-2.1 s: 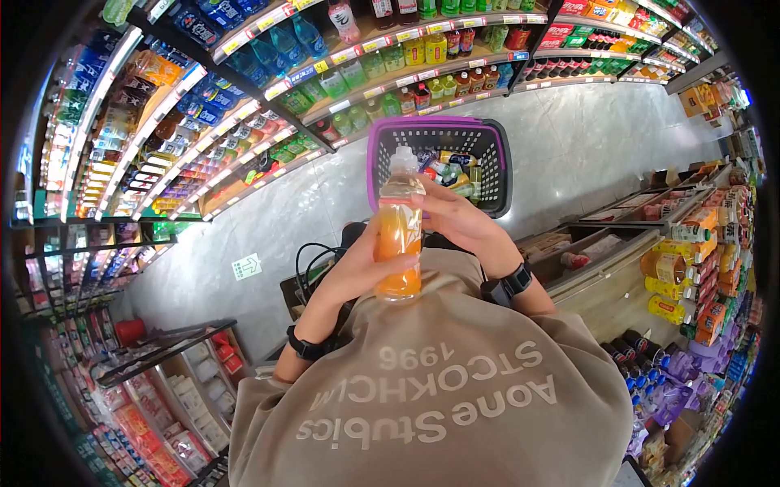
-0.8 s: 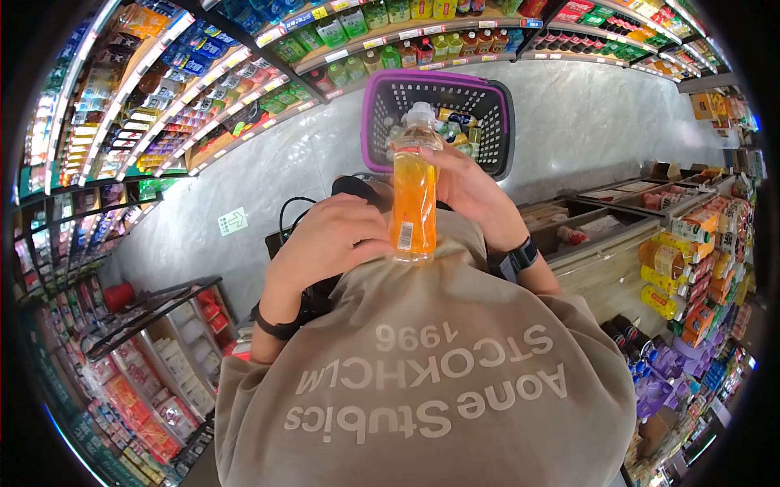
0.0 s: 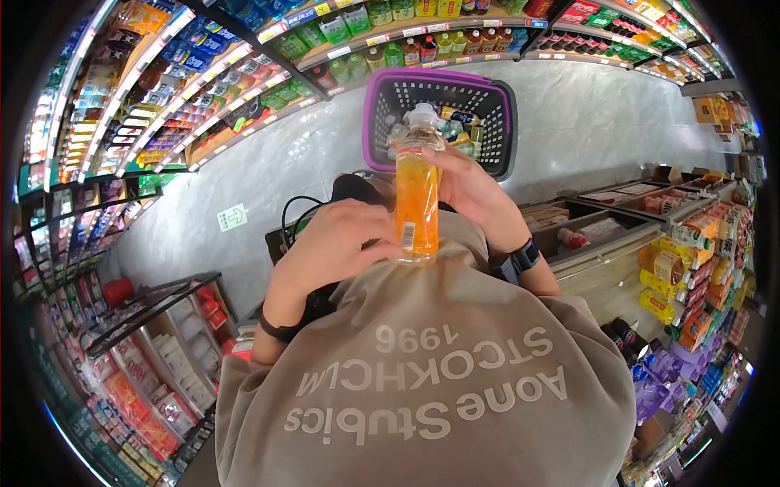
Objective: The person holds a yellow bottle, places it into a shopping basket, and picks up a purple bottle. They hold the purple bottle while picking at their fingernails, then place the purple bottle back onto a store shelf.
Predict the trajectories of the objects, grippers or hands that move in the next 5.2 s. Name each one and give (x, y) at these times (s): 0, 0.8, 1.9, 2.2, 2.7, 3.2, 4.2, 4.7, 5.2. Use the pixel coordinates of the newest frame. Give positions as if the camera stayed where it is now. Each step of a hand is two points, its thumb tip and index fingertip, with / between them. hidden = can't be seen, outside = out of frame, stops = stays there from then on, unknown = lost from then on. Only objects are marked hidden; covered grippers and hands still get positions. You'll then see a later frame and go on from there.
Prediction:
yellow-orange drink bottle with clear cap: (418, 191) (424, 196) (413, 195) (403, 197) (407, 198) (407, 197) (411, 198) stops
left hand: (397, 254)/(393, 246) outside (347, 287)/(321, 278) (338, 251)/(323, 242) (194, 359)/(185, 349) outside outside outside outside
right hand: (427, 148)/(404, 142) (465, 168)/(416, 129) (449, 180)/(401, 129) (433, 185)/(391, 134) (440, 184)/(400, 128) (441, 185)/(402, 129) (442, 185)/(410, 124) unknown

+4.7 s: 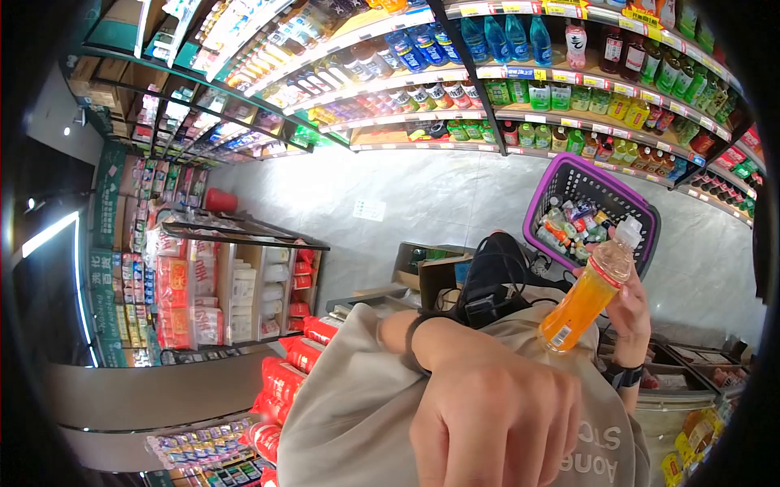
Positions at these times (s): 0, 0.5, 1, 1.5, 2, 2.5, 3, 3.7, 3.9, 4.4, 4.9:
yellow-orange drink bottle with clear cap: (593, 287) (595, 287) (595, 288) (597, 287) (598, 284) (596, 286) (596, 286) (623, 286) (643, 301) (621, 337) (611, 347)
left hand: outside outside outside outside/(482, 460) (506, 460)/(495, 448) (450, 290)/(461, 263) (449, 312)/(462, 295) (480, 347)/(494, 330) (507, 348)/(526, 330) (517, 375)/(532, 354) (522, 366)/(531, 344)

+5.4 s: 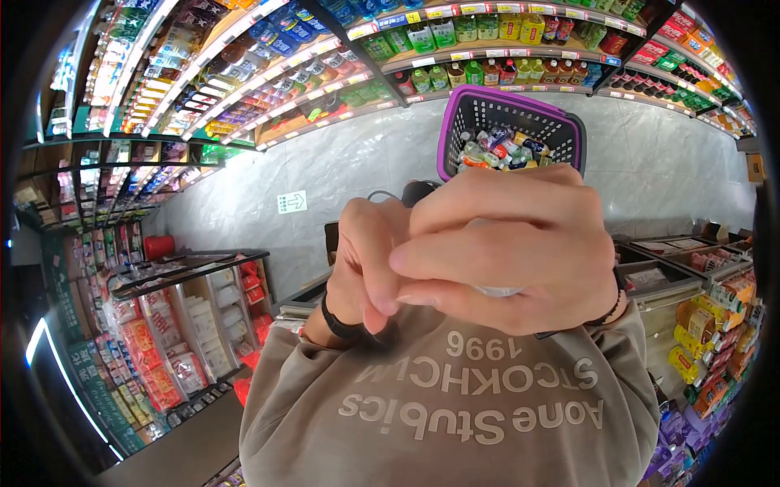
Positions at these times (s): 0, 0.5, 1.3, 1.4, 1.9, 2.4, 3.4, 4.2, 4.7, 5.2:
yellow-orange drink bottle with clear cap: (496, 290) (498, 231) (510, 288) (513, 288) (505, 286) (503, 282) (513, 283) stops
left hand: (352, 338)/(376, 313) (358, 321)/(386, 308) (375, 340)/(390, 312) (385, 343)/(399, 315) (400, 352)/(409, 319) (405, 346)/(415, 312) (428, 262)/(449, 260) (415, 245)/(446, 231) (429, 247)/(453, 241) (424, 252)/(449, 239)
right hand: (422, 281)/(419, 264) (424, 275)/(422, 255) (454, 313)/(450, 312) (458, 313)/(455, 312) (454, 314)/(452, 312) (453, 306)/(453, 303) (482, 254)/(483, 250) (479, 243)/(480, 232) (474, 248)/(476, 235) (470, 250)/(472, 232)

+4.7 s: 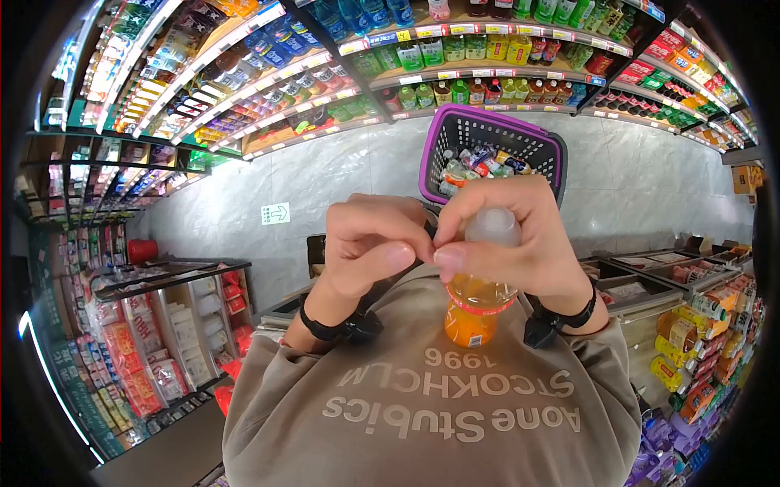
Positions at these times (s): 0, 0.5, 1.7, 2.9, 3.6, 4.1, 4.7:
left hand: (402, 257)/(424, 252) (397, 262)/(421, 251) (405, 270)/(428, 256) (406, 273)/(429, 258) (411, 283)/(434, 266) (411, 278)/(437, 261) (379, 286)/(378, 277)

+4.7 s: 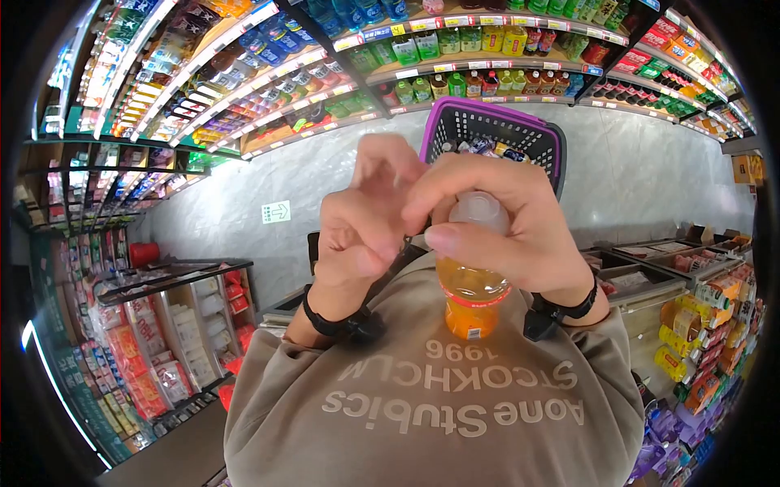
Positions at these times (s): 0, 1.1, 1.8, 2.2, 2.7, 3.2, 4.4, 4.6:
yellow-orange drink bottle with clear cap: (473, 276) (478, 264) stops
left hand: (373, 271)/(374, 263) (409, 251)/(409, 244) (422, 253)/(428, 237) (428, 239)/(428, 226) (402, 245)/(417, 238) (395, 234)/(421, 232) (419, 231)/(448, 218) (414, 236)/(443, 220)
right hand: (437, 244)/(426, 223) (444, 229)/(412, 167) (456, 224)/(419, 135) (454, 227)/(420, 186) (441, 218)/(418, 170) (440, 224)/(418, 163) (463, 213)/(435, 184) (459, 216)/(435, 195)

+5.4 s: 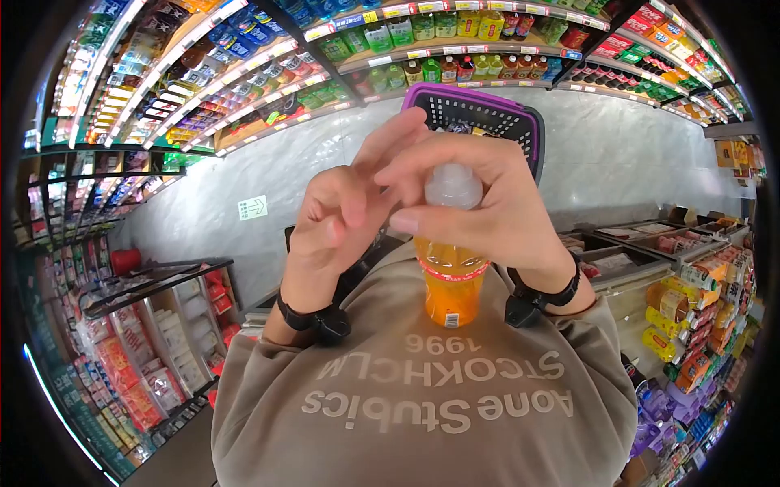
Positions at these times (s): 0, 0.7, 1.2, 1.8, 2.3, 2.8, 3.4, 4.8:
left hand: (342, 228)/(346, 230) (341, 251)/(355, 244) (373, 228)/(372, 230) (395, 241)/(394, 230) (382, 261)/(401, 245) (370, 238)/(398, 228) (362, 239)/(396, 221) (361, 242)/(381, 233)
right hand: (406, 215)/(386, 184) (397, 221)/(374, 177) (404, 216)/(381, 165) (425, 211)/(385, 162) (427, 204)/(394, 146) (418, 215)/(388, 156) (420, 205)/(396, 166) (403, 212)/(396, 213)

